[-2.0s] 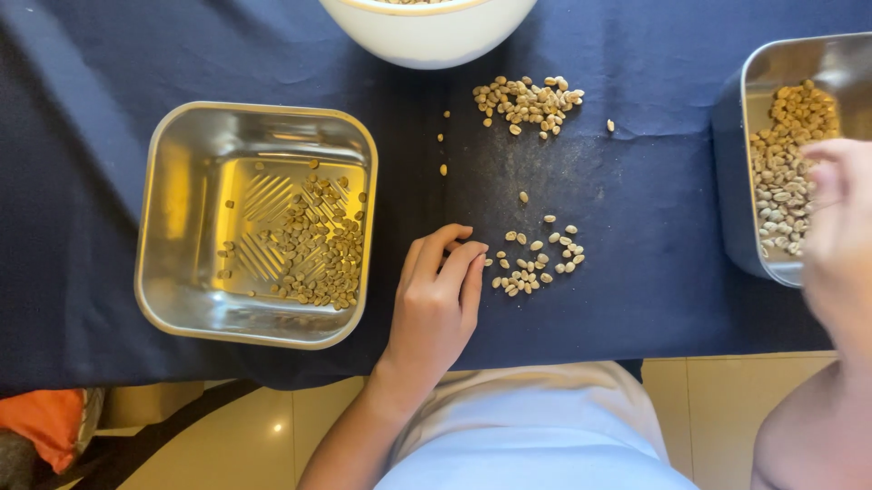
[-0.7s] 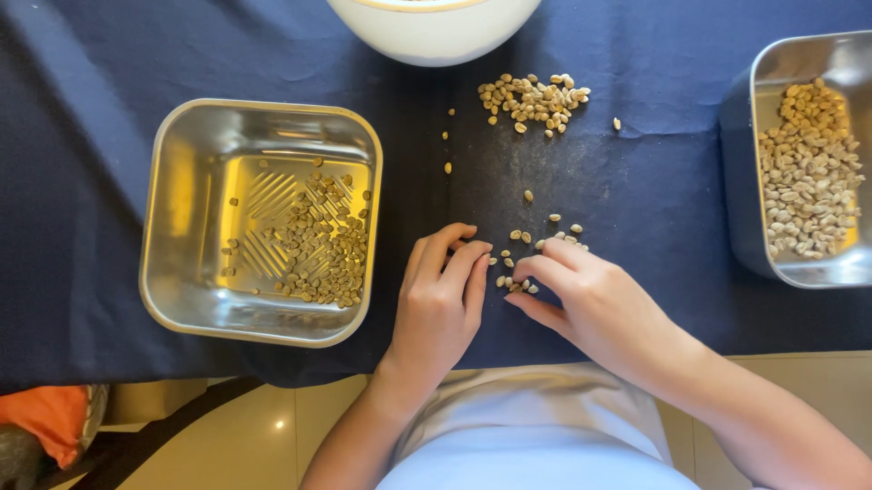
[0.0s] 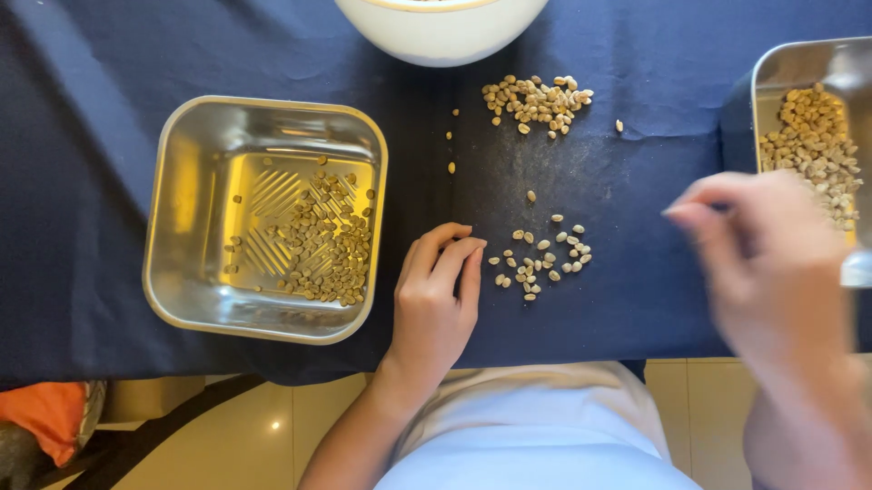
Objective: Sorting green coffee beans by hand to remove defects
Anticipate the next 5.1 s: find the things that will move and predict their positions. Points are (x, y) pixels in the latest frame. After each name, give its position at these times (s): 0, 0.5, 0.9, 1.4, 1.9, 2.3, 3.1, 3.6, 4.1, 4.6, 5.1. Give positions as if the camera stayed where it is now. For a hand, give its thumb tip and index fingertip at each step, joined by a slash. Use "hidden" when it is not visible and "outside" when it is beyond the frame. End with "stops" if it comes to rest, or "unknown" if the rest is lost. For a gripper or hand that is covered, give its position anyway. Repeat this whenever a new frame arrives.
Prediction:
pale green coffee bean: (493, 260) (493, 260) (493, 260) (493, 260) (491, 252) (493, 251) (543, 327) (564, 346) hidden hidden hidden
left hand: (473, 250)/(480, 245) (499, 261)/(492, 261) (494, 256)/(491, 249) (471, 246)/(478, 237) (482, 252)/(482, 241) (484, 250)/(487, 247) (519, 342)/(533, 326) (527, 384)/(546, 358) (480, 265)/(494, 257) (501, 276)/(496, 278) (488, 267)/(495, 263)
right hand: (685, 206)/(691, 212) (793, 160)/(788, 156) (636, 201)/(627, 209) (637, 206)/(627, 215) (604, 220)/(598, 227) (586, 227)/(584, 233) (554, 326)/(549, 314) (583, 353)/(582, 348) (606, 266)/(600, 269) (617, 249)/(604, 253) (611, 248)/(597, 254)

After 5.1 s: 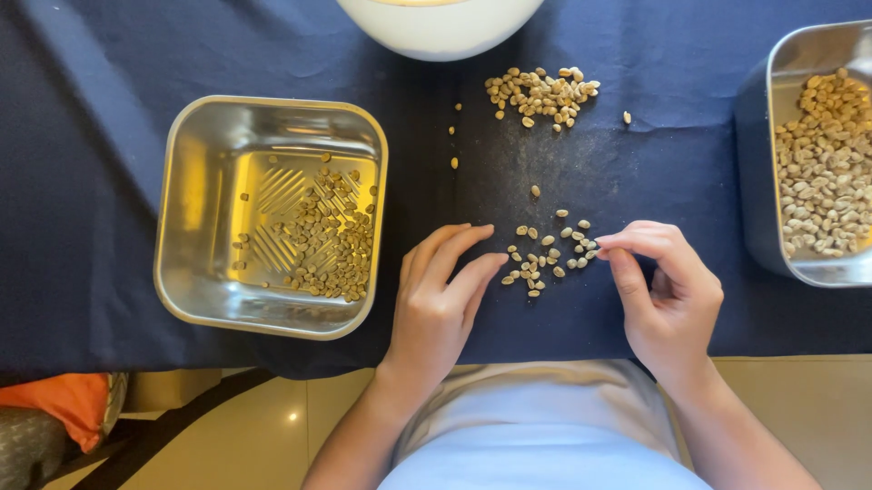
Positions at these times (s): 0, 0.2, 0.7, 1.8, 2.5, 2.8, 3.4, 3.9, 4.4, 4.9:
left hand: (491, 263)/(498, 259) (514, 280)/(503, 271) (494, 260)/(484, 263) (497, 272)/(503, 265) (494, 264)/(493, 264) (504, 248)/(511, 246) (489, 252)/(487, 258) (506, 258)/(499, 262) (493, 247)/(486, 250) (520, 254)/(509, 254)
right hand: (617, 244)/(603, 249) (616, 245)/(603, 249) (591, 250)/(583, 250) (574, 256)/(562, 252) stops

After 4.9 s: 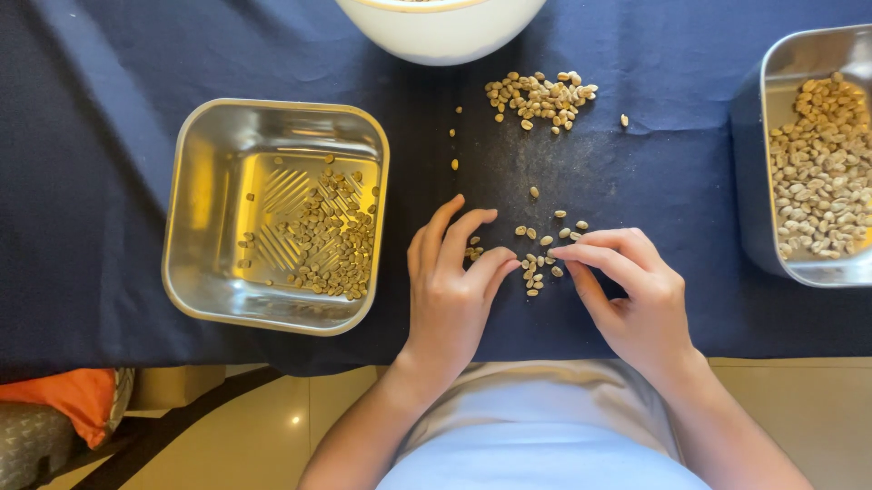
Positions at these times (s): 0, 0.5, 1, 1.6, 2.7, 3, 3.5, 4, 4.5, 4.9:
left hand: (519, 254)/(508, 254) (510, 249)/(499, 252) (483, 237)/(488, 227) (496, 256)/(515, 254) (520, 261)/(514, 260) (528, 267)/(524, 261) (543, 287)/(526, 280) (539, 290)/(528, 286) (536, 288)/(526, 275) (531, 272)/(527, 271)
right hand: (572, 257)/(560, 252) (573, 258)/(560, 252) (544, 250)/(528, 247) (695, 186)/(690, 190) (604, 230)/(582, 223) (606, 230)/(583, 223) (608, 228)/(585, 222) (604, 234)/(582, 229) (610, 225)/(588, 220) (610, 225)/(588, 220)

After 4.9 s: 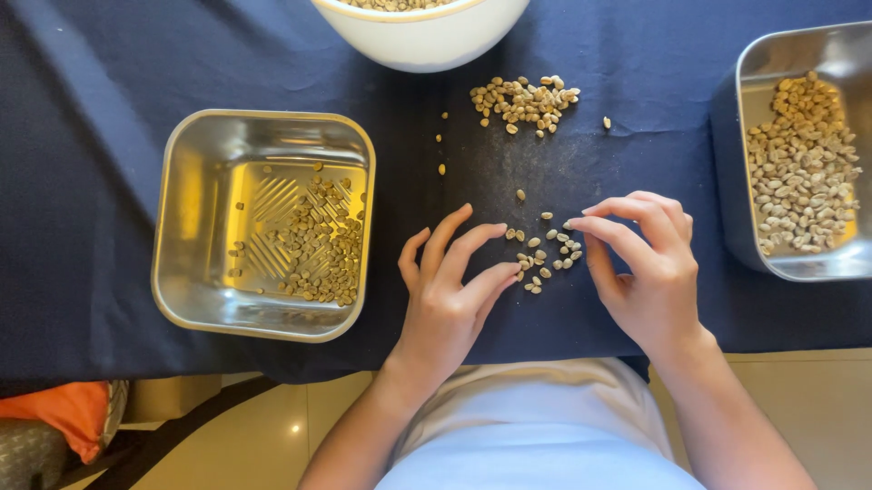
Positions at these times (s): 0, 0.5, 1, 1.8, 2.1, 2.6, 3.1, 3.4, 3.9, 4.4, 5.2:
left hand: (518, 273)/(514, 272) (523, 276)/(518, 277) (523, 267)/(523, 267) (515, 259)/(510, 236) (517, 272)/(507, 270) (523, 291)/(512, 275) (507, 263)/(498, 268) (520, 278)/(508, 274) (514, 274)/(504, 276) (517, 266)/(513, 262) (515, 263)/(508, 270)

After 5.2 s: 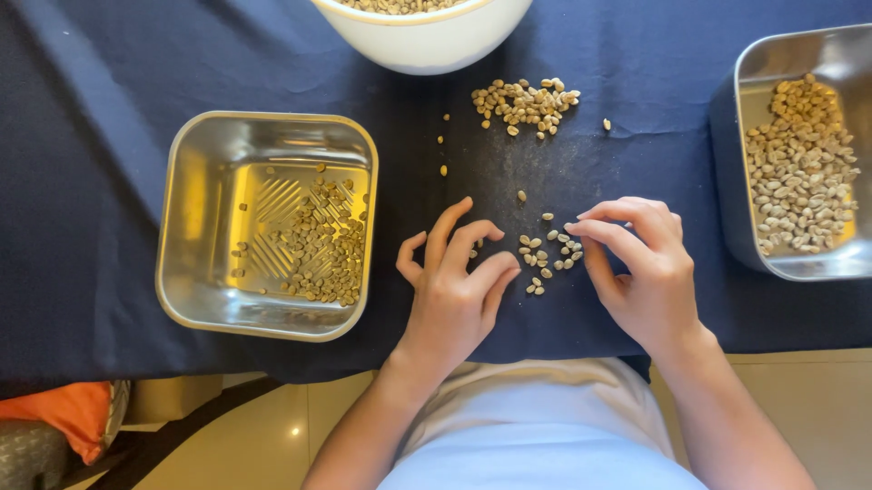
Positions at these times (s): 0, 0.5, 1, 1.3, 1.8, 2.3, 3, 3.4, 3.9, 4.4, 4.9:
left hand: (517, 263)/(509, 270) (520, 276)/(511, 280) (517, 271)/(513, 261) (516, 265)/(507, 265) (522, 271)/(516, 254) (507, 253)/(529, 237) (505, 260)/(495, 247) (514, 259)/(501, 263) (509, 258)/(492, 252) (483, 244)/(492, 223) (486, 255)/(502, 245)

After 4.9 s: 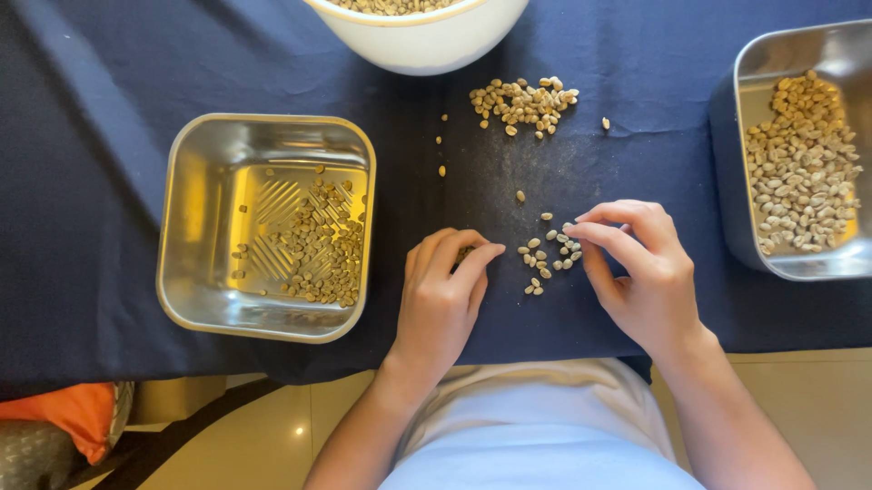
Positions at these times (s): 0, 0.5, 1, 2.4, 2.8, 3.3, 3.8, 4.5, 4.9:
left hand: (484, 257)/(501, 248) (513, 260)/(507, 259) (490, 253)/(497, 252) (497, 259)/(500, 256) (473, 258)/(481, 250) (476, 258)/(486, 242) (470, 257)/(486, 247) (503, 259)/(503, 260) (486, 258)/(499, 251)
right hand: (589, 236)/(568, 233) (588, 236)/(568, 232) (589, 235)/(568, 232) (562, 245)/(549, 240) (528, 243)/(534, 243) (514, 248)/(517, 255) (569, 228)/(568, 227) (556, 251)/(556, 236) (545, 259)/(538, 254)

